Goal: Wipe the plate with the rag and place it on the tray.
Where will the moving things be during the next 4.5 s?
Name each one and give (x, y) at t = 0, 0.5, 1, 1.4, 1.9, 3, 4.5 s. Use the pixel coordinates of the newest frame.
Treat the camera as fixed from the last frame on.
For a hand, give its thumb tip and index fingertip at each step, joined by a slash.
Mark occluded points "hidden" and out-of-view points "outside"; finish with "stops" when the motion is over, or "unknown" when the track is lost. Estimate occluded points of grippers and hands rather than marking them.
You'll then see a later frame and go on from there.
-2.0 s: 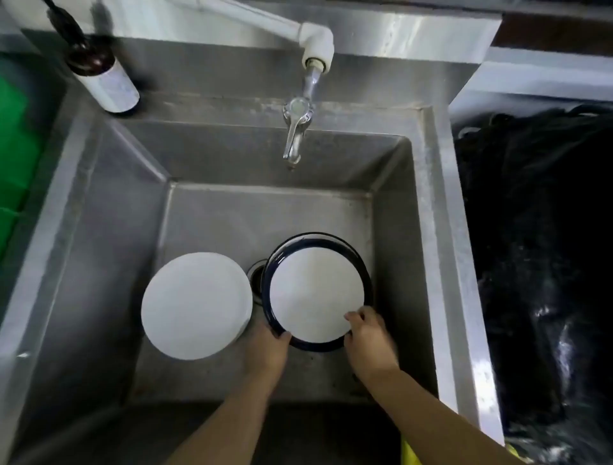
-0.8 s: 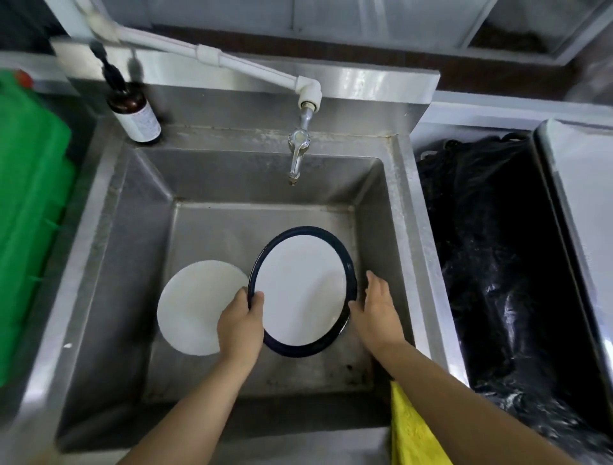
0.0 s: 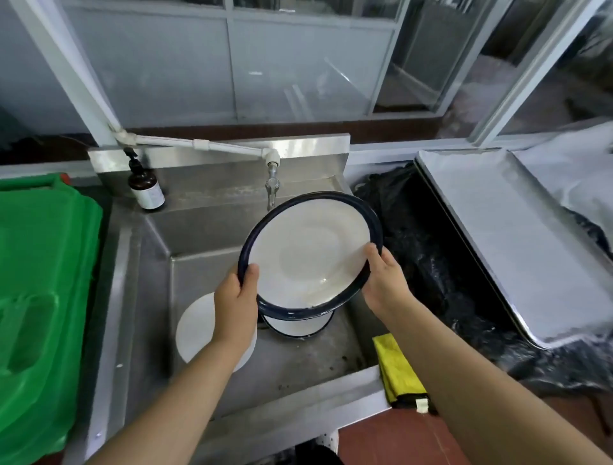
white plate with wide navy rim: (310, 255) (340, 270) (356, 271) (363, 246) (316, 180) (332, 172) (323, 167)
yellow rag with black trim: (400, 369) (403, 369) (409, 345) (382, 215) (339, 193) (320, 103) (330, 121)
left hand: (250, 265)/(256, 282) (290, 266)/(296, 289) (309, 267)/(314, 293) (309, 239)/(325, 262) (237, 156)/(248, 179) (246, 126)/(265, 139) (257, 111)/(238, 149)
right hand: (366, 246)/(356, 240) (415, 339)/(403, 321) (432, 326)/(443, 325) (373, 219)/(371, 201) (342, 239)/(328, 220) (297, 108)/(278, 70) (311, 89)/(303, 21)

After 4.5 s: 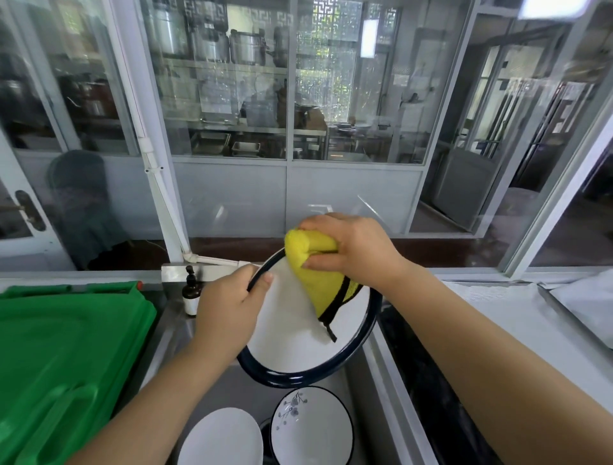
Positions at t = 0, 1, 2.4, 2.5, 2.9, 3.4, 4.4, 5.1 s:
white plate with wide navy rim: (306, 314) (309, 311) (303, 261) (305, 268) (330, 253) (307, 256) (307, 261) (293, 250)
yellow rag with black trim: (323, 273) (339, 276) (362, 281) (365, 276) (295, 282) (352, 270) (354, 297) (349, 284)
left hand: (264, 272)/(246, 299) (292, 249)/(276, 265) (237, 239)/(251, 250) (240, 245)/(255, 255) (257, 234)/(271, 244) (245, 227)/(243, 261) (247, 221)/(252, 249) (232, 217)/(241, 241)
right hand: (301, 261)/(299, 222) (325, 254)/(330, 228) (374, 254)/(390, 236) (368, 257)/(384, 228) (275, 273)/(282, 222) (356, 271)/(343, 239) (361, 307)/(337, 279) (339, 288)/(340, 247)

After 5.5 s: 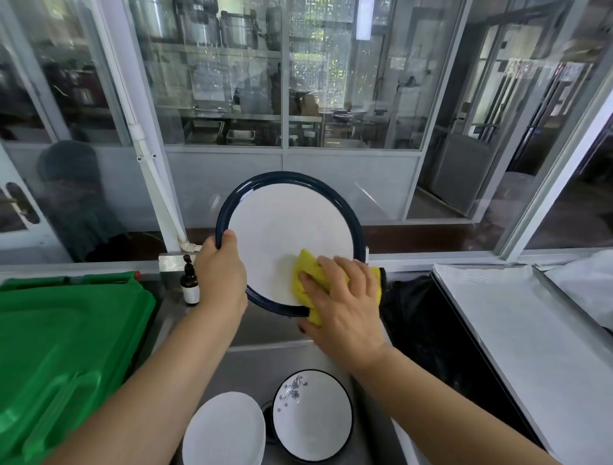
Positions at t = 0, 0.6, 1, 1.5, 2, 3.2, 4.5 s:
white plate with wide navy rim: (290, 244) (307, 281) (303, 302) (328, 291) (318, 282) (303, 261) (312, 252)
yellow rag with black trim: (326, 286) (359, 308) (364, 291) (329, 269) (366, 265) (363, 275) (320, 283)
left hand: (226, 226)/(236, 231) (285, 259)/(271, 243) (308, 306)/(297, 298) (315, 285)/(309, 268) (303, 279)/(301, 256) (271, 246)/(268, 233) (274, 246)/(302, 258)
right hand: (304, 323)/(307, 278) (347, 309)/(336, 295) (340, 295)/(340, 253) (311, 278)/(306, 255) (362, 230)/(363, 199) (358, 269)/(345, 252) (297, 298)/(287, 279)

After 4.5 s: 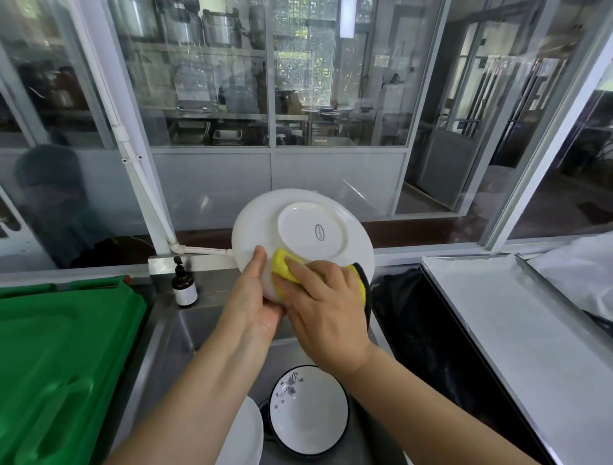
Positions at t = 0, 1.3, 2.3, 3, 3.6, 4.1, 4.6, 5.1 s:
white plate with wide navy rim: (303, 247) (286, 290) (275, 259) (435, 281) (475, 264) (450, 270) (421, 258) (513, 276)
yellow rag with black trim: (311, 276) (267, 212) (283, 313) (488, 298) (542, 272) (524, 261) (535, 315) outside
left hand: (265, 242)/(294, 253) (257, 275)/(263, 266) (235, 247)/(237, 241) (450, 260)/(448, 260) (501, 244)/(502, 238) (470, 250)/(467, 242) (437, 240)/(437, 236) (533, 275)/(524, 277)
right hand: (289, 292)/(279, 274) (251, 232)/(231, 209) (277, 314)/(279, 281) (475, 297)/(465, 274) (532, 259)/(514, 241) (509, 243)/(494, 233) (527, 284)/(508, 272) outside

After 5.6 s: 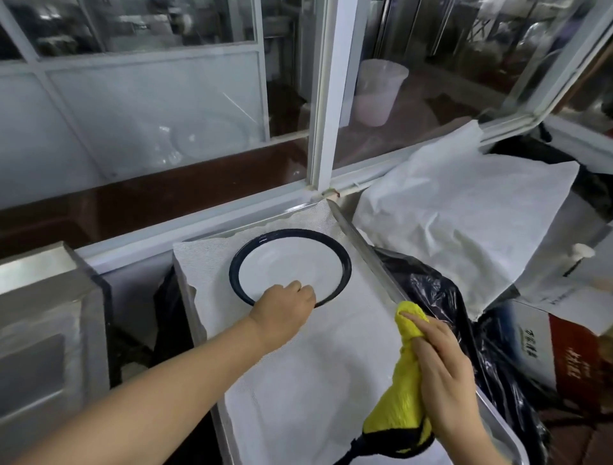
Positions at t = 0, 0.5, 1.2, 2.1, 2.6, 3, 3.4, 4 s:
white plate with wide navy rim: (290, 268) (292, 275) (306, 265) stops
yellow rag with black trim: (402, 388) (382, 390) outside outside outside outside outside hidden
left hand: (264, 327)/(285, 321) (288, 345)/(293, 328) outside outside outside outside outside unknown
right hand: (410, 339)/(396, 317) (396, 341)/(379, 318) outside/(32, 398) outside outside outside outside unknown

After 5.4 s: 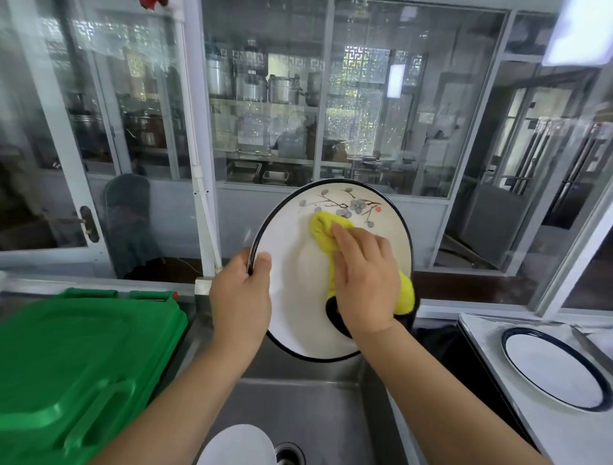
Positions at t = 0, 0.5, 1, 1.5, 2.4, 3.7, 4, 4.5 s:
yellow rag with black trim: (354, 268) (356, 289) (359, 291) (362, 243) (319, 252) (333, 309) (298, 317) (355, 308)
floral plate with thin black rim: (329, 269) (327, 266) (312, 249) (322, 269) (332, 272) (280, 236) (297, 234) (308, 223)
left hand: (261, 252)/(268, 275) (259, 247)/(271, 265) (241, 239)/(256, 254) (250, 253)/(260, 262) (259, 265)/(268, 269) (205, 239)/(217, 257) (222, 239)/(234, 256) (235, 225)/(247, 241)
right hand: (343, 251)/(338, 228) (336, 278)/(325, 254) (344, 280)/(343, 258) (348, 226)/(348, 204) (302, 225)/(289, 207) (321, 306)/(306, 283) (285, 341)/(272, 297) (303, 323)/(306, 285)

